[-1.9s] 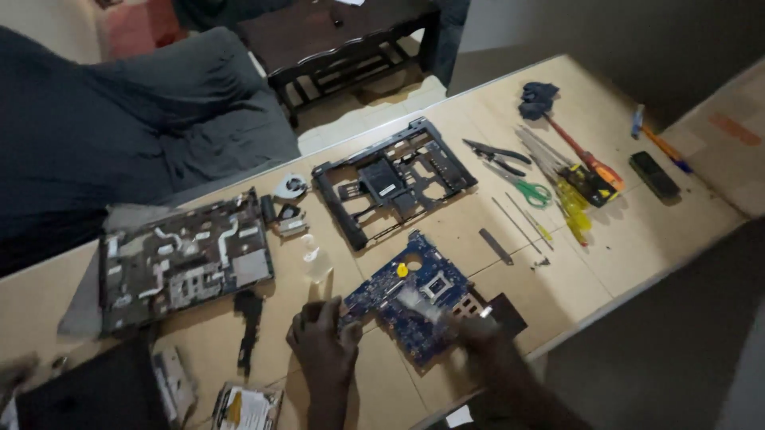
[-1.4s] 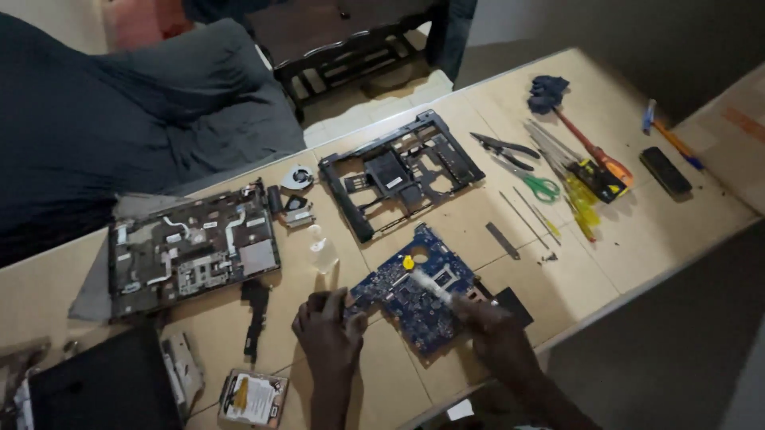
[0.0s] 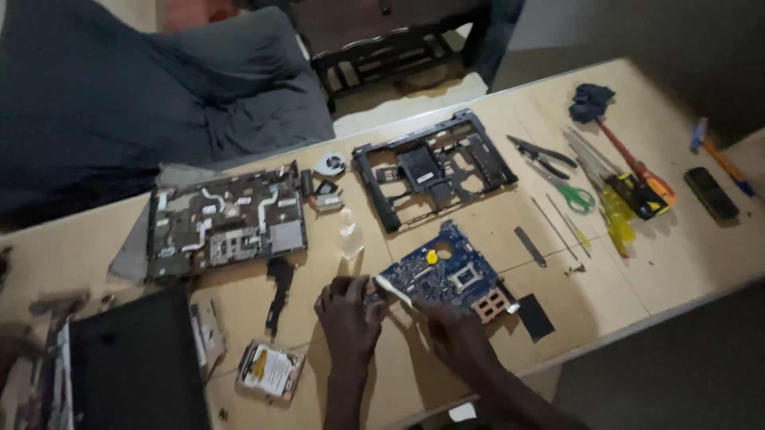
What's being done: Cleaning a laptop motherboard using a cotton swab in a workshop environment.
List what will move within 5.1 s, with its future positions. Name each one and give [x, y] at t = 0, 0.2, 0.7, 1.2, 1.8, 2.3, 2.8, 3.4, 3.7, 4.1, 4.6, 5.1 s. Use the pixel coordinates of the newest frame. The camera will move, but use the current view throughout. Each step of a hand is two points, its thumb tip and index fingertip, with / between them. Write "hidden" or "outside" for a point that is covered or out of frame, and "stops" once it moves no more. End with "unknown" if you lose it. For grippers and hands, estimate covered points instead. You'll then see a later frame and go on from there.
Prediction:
white toothbrush: [406, 300] [400, 310] [425, 305] [397, 302] [405, 301] [392, 304] [399, 311] [455, 318] [444, 331] [440, 311] [505, 285] [479, 300]
left hand: [375, 306]/[368, 278] [375, 304]/[368, 278] [375, 306]/[368, 275] [370, 311]/[367, 277] [365, 313]/[353, 286] [367, 313]/[352, 284] [361, 316]/[353, 286] [365, 316]/[350, 286] stops
right hand: [427, 328]/[411, 299] [427, 334]/[403, 307] [452, 338]/[430, 310] [427, 332]/[402, 303] [432, 328]/[409, 299] [428, 331]/[401, 307] [438, 326]/[413, 310] [490, 333]/[465, 311] [487, 342]/[458, 325] [479, 337]/[451, 308] [525, 315]/[512, 291] [511, 325]/[497, 315]

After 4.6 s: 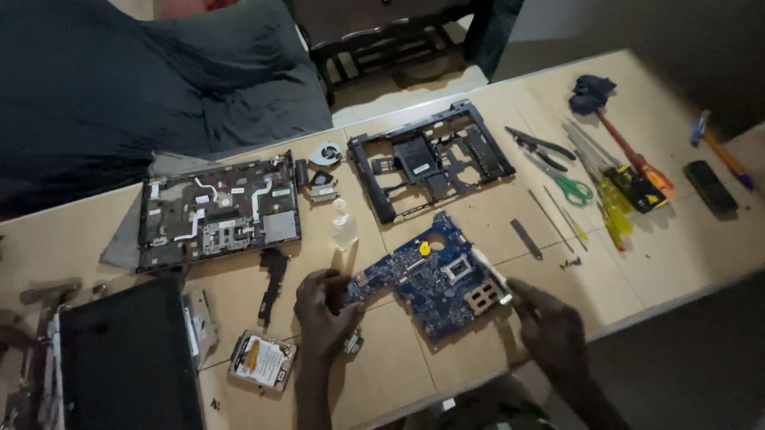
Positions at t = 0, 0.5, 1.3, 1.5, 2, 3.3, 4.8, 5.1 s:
white toothbrush: [500, 277] [473, 292] [497, 276] [475, 290] [474, 291] [469, 307] [477, 296] [477, 308]
left hand: [359, 304]/[346, 277] [360, 304]/[346, 276] [458, 340]/[398, 294] [451, 329]/[401, 293] [450, 327]/[402, 291] [452, 327]/[402, 292] stops
right hand: [519, 308]/[507, 283] [505, 318]/[491, 307] [513, 293]/[505, 279] [499, 311]/[487, 293] [499, 314]/[488, 297] [502, 335]/[481, 309] [504, 319]/[484, 308] [507, 331]/[486, 313]

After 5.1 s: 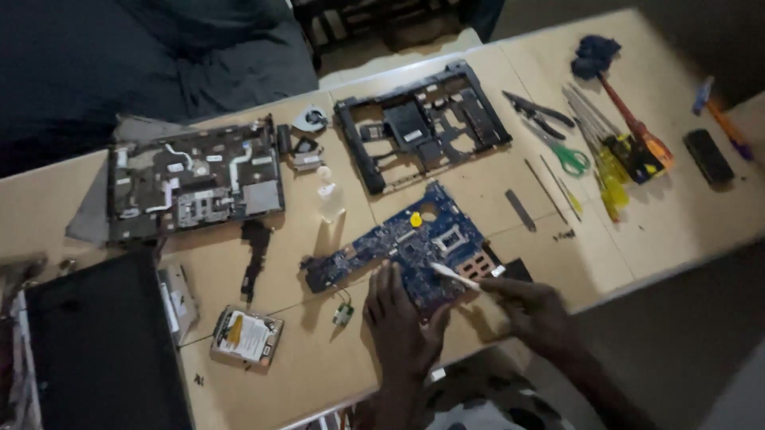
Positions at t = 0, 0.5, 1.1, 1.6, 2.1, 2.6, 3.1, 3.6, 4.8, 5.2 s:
white toothbrush: [467, 282] [473, 286] [456, 329] [479, 314] [466, 316] [488, 291] [454, 336] [495, 276] [489, 259] [472, 266]
blue laptop motherboard: [426, 246] [421, 246] [421, 252] [415, 256] [417, 255] [411, 253] [412, 255] [412, 256] [396, 255] [397, 255]
left hand: [447, 303]/[393, 267] [402, 300]/[389, 295] [408, 279]/[400, 315] [408, 281]/[404, 314] [409, 282]/[404, 308] [408, 281]/[401, 306] [408, 282]/[402, 303] [407, 283]/[401, 304] [462, 276]/[443, 259] [469, 268]/[430, 249]
right hand: [498, 304]/[477, 287] [498, 308]/[483, 290] [490, 364]/[475, 329] [514, 336]/[494, 318] [509, 333]/[483, 313] [501, 313]/[494, 301] [491, 351]/[474, 331] [519, 294]/[509, 282] [507, 278]/[500, 268] [502, 272]/[492, 262]

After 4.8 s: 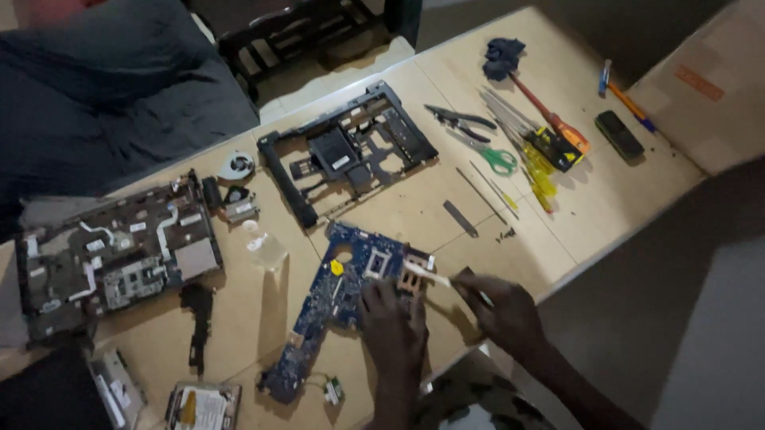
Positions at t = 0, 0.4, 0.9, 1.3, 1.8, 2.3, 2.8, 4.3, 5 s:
white toothbrush: [441, 279] [426, 289] [423, 212] [405, 234] [412, 212] [398, 251] [404, 214] [418, 230] [399, 193]
left hand: [418, 300]/[397, 286] [421, 293]/[382, 278] [428, 316]/[360, 291] [414, 308]/[344, 290] [413, 308]/[345, 290] [416, 309]/[345, 290] [413, 308]/[344, 288] [411, 305]/[340, 290] [408, 308]/[339, 291]
right hand: [460, 296]/[452, 286] [455, 290]/[445, 280] [432, 194]/[427, 196] [416, 210]/[412, 217] [417, 197]/[414, 203] [411, 231]/[405, 233] [421, 212]/[419, 213] [427, 220]/[425, 218] [408, 178]/[404, 183]

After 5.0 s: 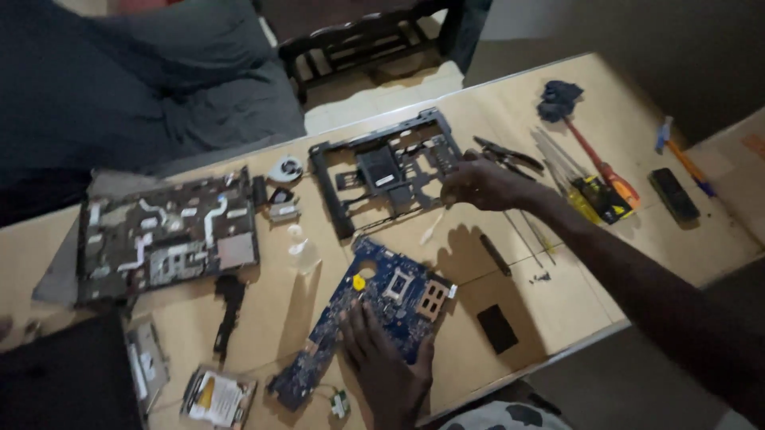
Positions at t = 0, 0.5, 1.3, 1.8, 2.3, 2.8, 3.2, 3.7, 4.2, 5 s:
white toothbrush: [439, 219] [441, 257] [474, 282] [473, 269] [437, 292] [434, 256] [435, 276] [440, 307] [424, 305] [416, 332]
right hand: [450, 205]/[445, 209] [451, 227]/[444, 233] [490, 273]/[490, 274] [490, 272]/[489, 269] [465, 277]/[456, 277] [466, 264]/[453, 257] [452, 272]/[446, 271] [462, 318]/[455, 299] [448, 320]/[440, 306] [440, 326]/[425, 316]

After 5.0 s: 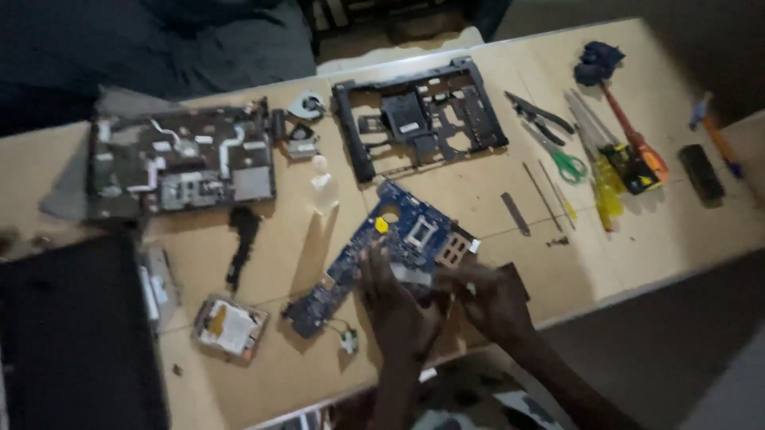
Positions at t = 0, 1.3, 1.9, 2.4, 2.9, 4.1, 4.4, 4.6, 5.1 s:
white toothbrush: [428, 279] [394, 277] [384, 282] [381, 269] [356, 306] [328, 312] [331, 315] [344, 313] [361, 314]
left hand: [442, 287]/[383, 256] [408, 311]/[336, 266] [405, 304]/[333, 266] [319, 335]/[282, 314] [325, 330]/[292, 308] [323, 331]/[277, 302] [325, 331]/[278, 303] [323, 332]/[278, 301] [315, 336]/[277, 303]
right hand: [453, 276]/[439, 265] [428, 289]/[408, 271] [417, 285]/[397, 269] [408, 291]/[388, 269] [393, 310]/[371, 300] [368, 312]/[344, 307] [366, 310]/[348, 308] [373, 307]/[357, 306] [396, 309]/[373, 305]

